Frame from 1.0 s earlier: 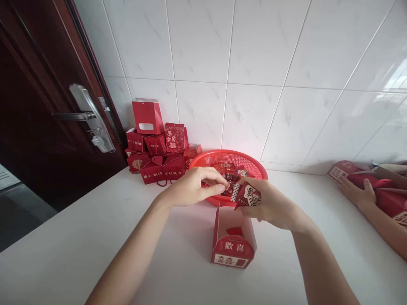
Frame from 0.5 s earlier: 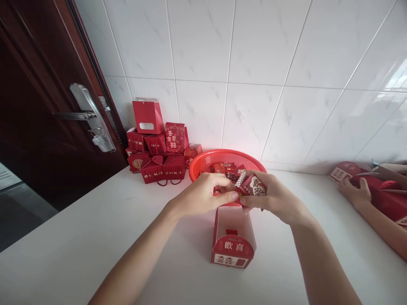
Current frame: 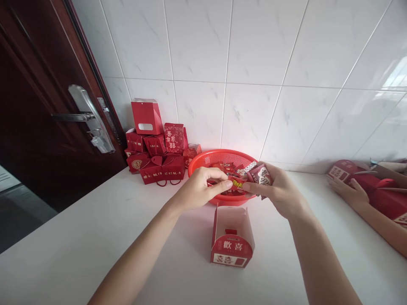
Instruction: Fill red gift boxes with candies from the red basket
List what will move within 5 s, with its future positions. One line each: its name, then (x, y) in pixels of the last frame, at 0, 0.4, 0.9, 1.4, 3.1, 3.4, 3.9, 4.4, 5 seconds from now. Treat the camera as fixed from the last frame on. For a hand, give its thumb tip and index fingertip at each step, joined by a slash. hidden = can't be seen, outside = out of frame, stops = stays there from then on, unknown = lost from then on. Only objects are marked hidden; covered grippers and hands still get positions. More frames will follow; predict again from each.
red gift box with double-happiness label: (232, 238) (232, 238) (231, 237) (231, 230) hidden (233, 239) (232, 231) stops
red candy packet with white floral label: (262, 176) (268, 175) (252, 190) (257, 185) (245, 202) (252, 196) (240, 189) (238, 217) (235, 236)
red GOOD candy packet with checkered edge: (251, 170) (257, 168) (238, 187) (238, 182) (232, 220) (224, 236) (224, 236) (224, 236) hidden
red candy packet with yellow lettering: (237, 184) (240, 185) hidden hidden (235, 242) (235, 242) (235, 242) (235, 242) hidden
left hand: (234, 183)/(230, 192) (235, 200)/(232, 205) (222, 247)/(229, 222) (227, 230)/(236, 211) unknown
right hand: (241, 184)/(246, 179) (245, 185)/(252, 178) (234, 206)/(239, 195) (240, 198)/(238, 183) (238, 216)/(234, 209) (234, 207)/(237, 197) (239, 187)/(239, 185) (242, 213)/(239, 215) (245, 208)/(237, 207)

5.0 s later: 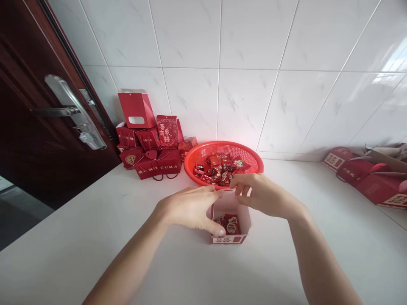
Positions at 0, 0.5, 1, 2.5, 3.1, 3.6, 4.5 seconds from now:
red gift box with double-happiness label: (230, 220) (232, 224) (230, 225) (237, 230) (240, 227) (244, 228) (241, 221)
left hand: (225, 234)/(227, 200) (245, 228)/(229, 202) (229, 207)/(236, 194) (244, 227)/(240, 213) (242, 235)/(240, 196) (240, 237)/(241, 195) (238, 210)/(243, 187)
right hand: (241, 198)/(233, 197) (243, 212)/(238, 213) (245, 228)/(239, 229) (248, 219)/(241, 215) (245, 217)/(241, 224) (251, 219)/(250, 220) (251, 198)/(244, 190)

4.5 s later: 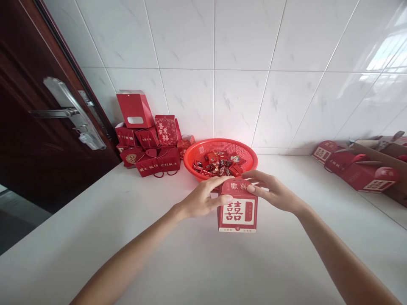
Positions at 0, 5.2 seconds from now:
left hand: (235, 197)/(238, 178) (157, 142)/(167, 142)
right hand: (245, 185)/(239, 181) (224, 225)/(216, 228)

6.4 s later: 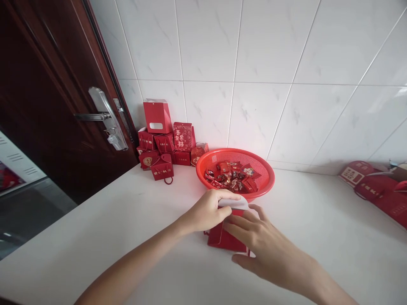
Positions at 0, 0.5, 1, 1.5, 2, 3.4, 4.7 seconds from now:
red gift box with rope handles and gold emblem: (228, 229) (229, 226) (229, 232) (227, 232) (226, 234) (239, 234) (234, 236)
left hand: (228, 209)/(243, 198) (219, 206)/(237, 195) (219, 213)/(231, 197) (219, 214)/(232, 199) (215, 214)/(232, 201) (232, 223)/(235, 205) (224, 212)/(227, 201)
right hand: (235, 256)/(231, 246) (238, 254)/(227, 265) (241, 250)/(235, 269) (232, 243)/(238, 259) (220, 254)/(228, 269) (253, 212)/(263, 219) (249, 214)/(248, 211)

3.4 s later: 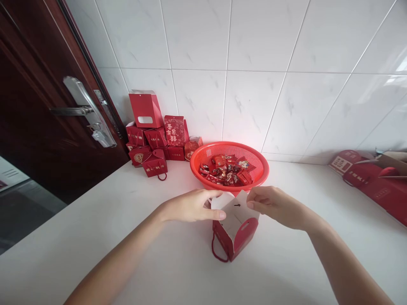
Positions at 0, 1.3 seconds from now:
left hand: (227, 216)/(230, 198) (219, 206)/(223, 195)
right hand: (248, 204)/(257, 210) (244, 206)/(243, 203)

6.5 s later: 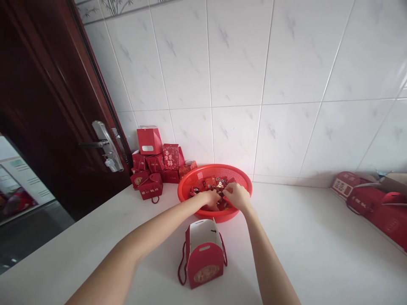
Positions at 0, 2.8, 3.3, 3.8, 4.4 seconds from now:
small red and white wrapped candies: (226, 192) (232, 188) stops
right hand: (226, 191)/(224, 193) (228, 187)/(231, 183) stops

